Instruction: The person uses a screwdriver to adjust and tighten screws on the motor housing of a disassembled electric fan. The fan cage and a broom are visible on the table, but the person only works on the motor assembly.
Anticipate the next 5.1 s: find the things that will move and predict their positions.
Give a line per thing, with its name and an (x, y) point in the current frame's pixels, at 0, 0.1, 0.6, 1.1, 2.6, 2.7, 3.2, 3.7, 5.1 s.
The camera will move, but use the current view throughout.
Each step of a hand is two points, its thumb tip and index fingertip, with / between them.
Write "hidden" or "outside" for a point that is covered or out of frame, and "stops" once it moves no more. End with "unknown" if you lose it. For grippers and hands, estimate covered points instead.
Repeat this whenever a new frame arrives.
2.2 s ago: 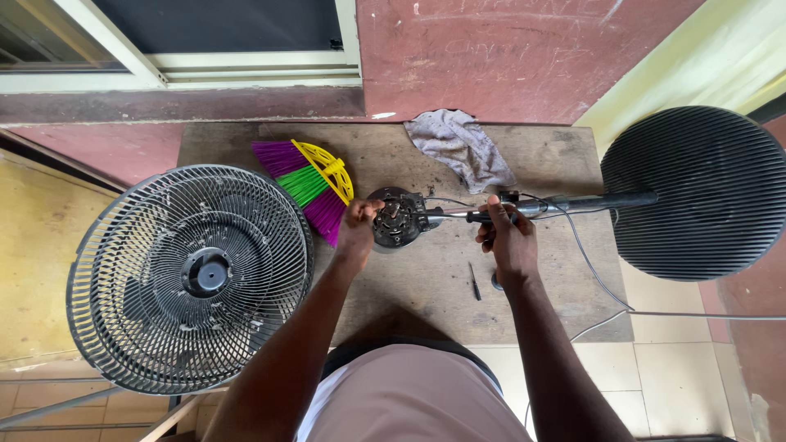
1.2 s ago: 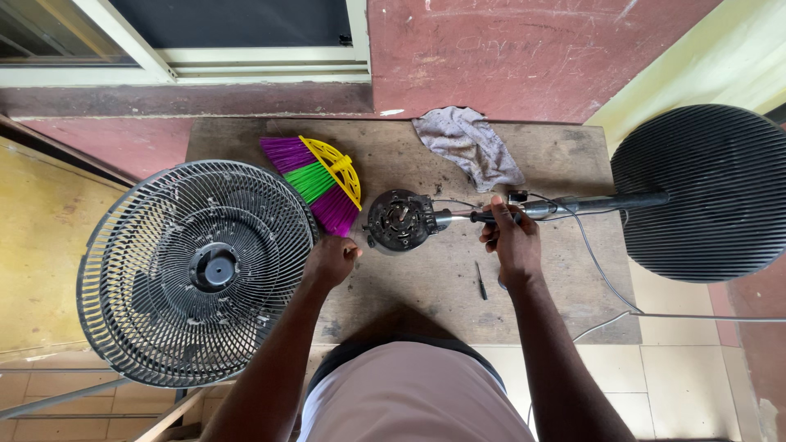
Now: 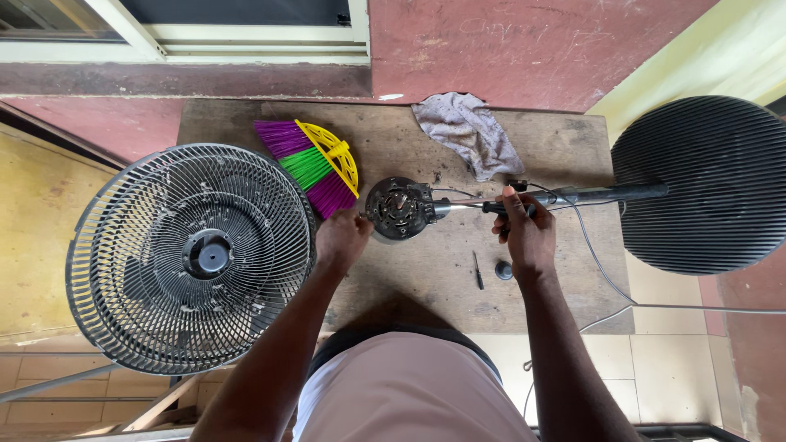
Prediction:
left hand: (363, 220)/(354, 225) (352, 216)/(342, 225) (312, 189)/(308, 197) (377, 217)/(380, 224) (279, 210)/(283, 224) (291, 195)/(303, 204) (399, 219)/(384, 202) (394, 215)/(390, 217) (385, 216)/(382, 212)
right hand: (508, 189)/(497, 205) (508, 189)/(497, 205) (517, 194)/(508, 206) (515, 191)/(507, 204) (519, 192)/(510, 206) (518, 192)/(509, 208) (514, 195)/(507, 207) (516, 196)/(506, 208) (510, 228)/(499, 223)

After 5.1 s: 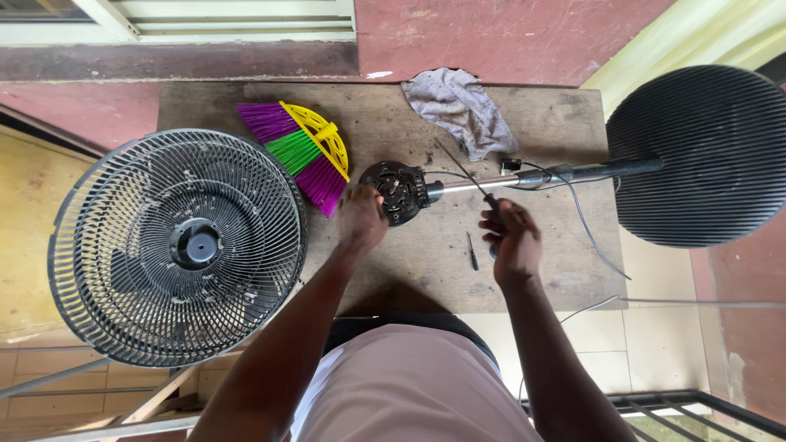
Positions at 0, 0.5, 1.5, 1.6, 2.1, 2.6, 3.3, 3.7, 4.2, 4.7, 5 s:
black-handled long screwdriver: (489, 200) (460, 239) (479, 252) stops
black fan motor on its pole stand: (393, 193) (393, 193) (407, 201) (405, 206) (403, 212) (404, 212) (402, 215) (409, 217) (406, 226) (416, 235) (409, 233)
left hand: (381, 199)/(378, 195) (376, 186)/(372, 187) (394, 210)/(396, 211) (399, 212)/(401, 215) (380, 257)/(386, 252) (389, 216)/(393, 225) (372, 276)/(381, 275) (385, 233)/(391, 244) (383, 257)/(390, 259) (388, 253)/(396, 259) (397, 247)/(403, 248)
right hand: (507, 208)/(497, 204) (454, 252)/(463, 248) (398, 241)/(388, 236) (392, 253)/(385, 252) (409, 226)/(404, 223) (386, 250)/(380, 246) (403, 234)/(397, 231) (392, 261)/(386, 257) (407, 265)/(398, 254) (401, 271)/(392, 264) (382, 300)/(372, 297)

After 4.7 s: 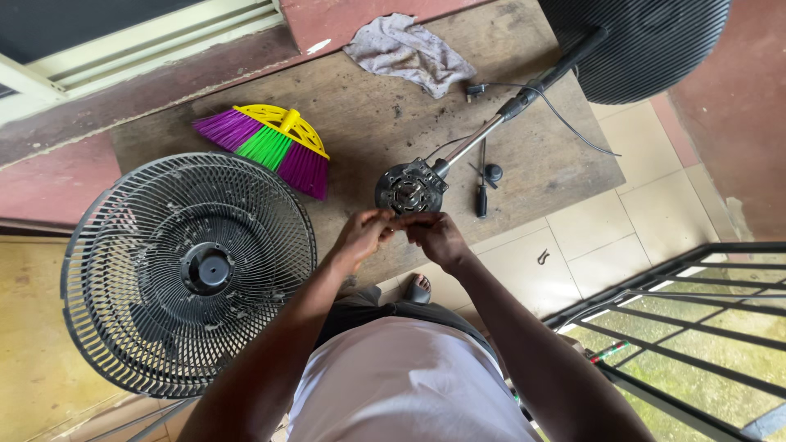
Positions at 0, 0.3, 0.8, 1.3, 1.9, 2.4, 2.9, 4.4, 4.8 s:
black fan motor on its pole stand: (409, 193) (402, 194) (407, 200) (395, 197) (399, 205) (399, 202) (402, 202) (401, 210) (402, 208)
left hand: (389, 220)/(399, 223) (396, 211)/(401, 211) (399, 266)/(403, 268) (389, 218)/(396, 217) (375, 247)/(386, 246) (371, 240)/(373, 251) (367, 237)/(353, 230) (394, 223)/(388, 214) (399, 216)/(399, 217)
right hand: (407, 231)/(397, 227) (399, 263)/(389, 264) (405, 222)/(398, 219) (394, 259)/(386, 262) (375, 249)/(366, 246) (390, 248)/(388, 252) (399, 203)/(409, 197) (409, 217)/(411, 212) (401, 236)/(403, 229)

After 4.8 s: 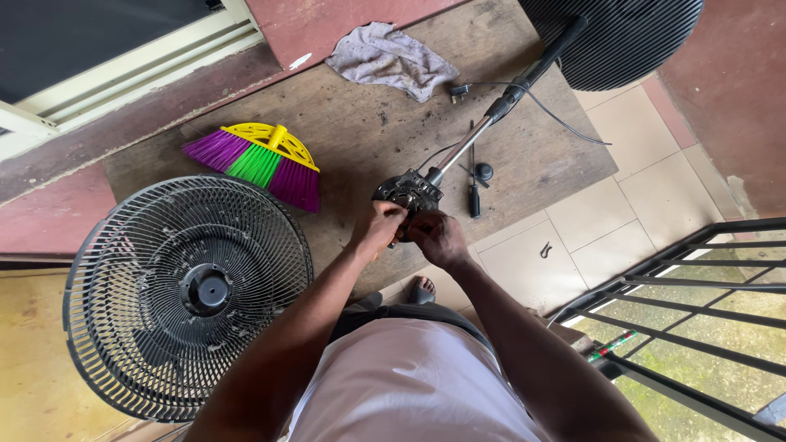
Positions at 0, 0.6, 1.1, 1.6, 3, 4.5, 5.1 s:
left hand: (404, 213)/(404, 214) (404, 216)/(405, 216) (404, 236)/(400, 240) (395, 218)/(392, 207) (367, 250)/(365, 247) (371, 161)/(359, 137) (476, 126)/(471, 119)
right hand: (408, 233)/(409, 226) (414, 212)/(412, 210) (413, 213)/(411, 220) (407, 213)/(407, 210) (408, 262)/(412, 268) (416, 36)/(425, 60) (527, 43)/outside

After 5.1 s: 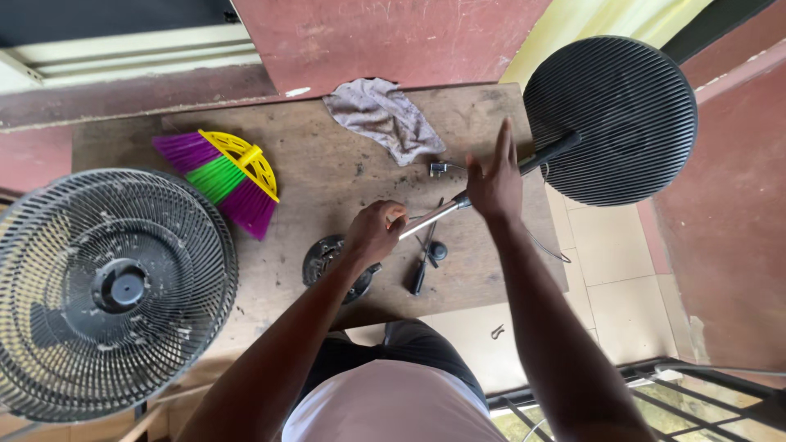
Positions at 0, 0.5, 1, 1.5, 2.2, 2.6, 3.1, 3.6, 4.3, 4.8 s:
black-handled long screwdriver: (422, 263) (418, 262) (441, 250) (411, 206) (377, 204) (373, 207) (370, 218) (361, 235) (353, 246) (333, 257)
left hand: (405, 220)/(403, 211) (373, 242)/(371, 232) (301, 262)/(296, 244) (326, 268)/(319, 250) (313, 281)/(297, 243) (289, 256)/(290, 257) (302, 268)/(300, 261) (306, 288)/(295, 267) (295, 290)/(296, 282) (296, 290)/(297, 284)
right hand: (467, 158)/(509, 123) (407, 274)/(423, 287) (438, 254)/(442, 276) (395, 228)/(405, 222) (352, 212)/(369, 221) (352, 217)/(369, 218) (346, 226)/(367, 231) (330, 248)/(348, 247) (306, 277)/(317, 267) (279, 295)/(285, 271)

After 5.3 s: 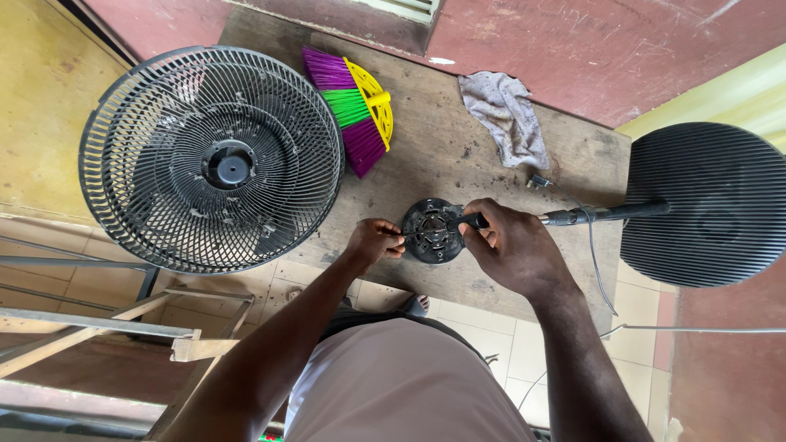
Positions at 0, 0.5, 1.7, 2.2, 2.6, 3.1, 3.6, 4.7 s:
black-handled long screwdriver: (462, 221) (431, 221) (436, 223) (453, 224) (449, 219) (440, 226) (447, 226) (524, 217)
right hand: (460, 230)/(468, 215) (430, 220)/(448, 222) (436, 223)/(450, 203) (448, 217)/(441, 198) (440, 220)/(434, 197) (432, 224)/(448, 208) (438, 219)/(447, 203) (511, 216)/(527, 214)

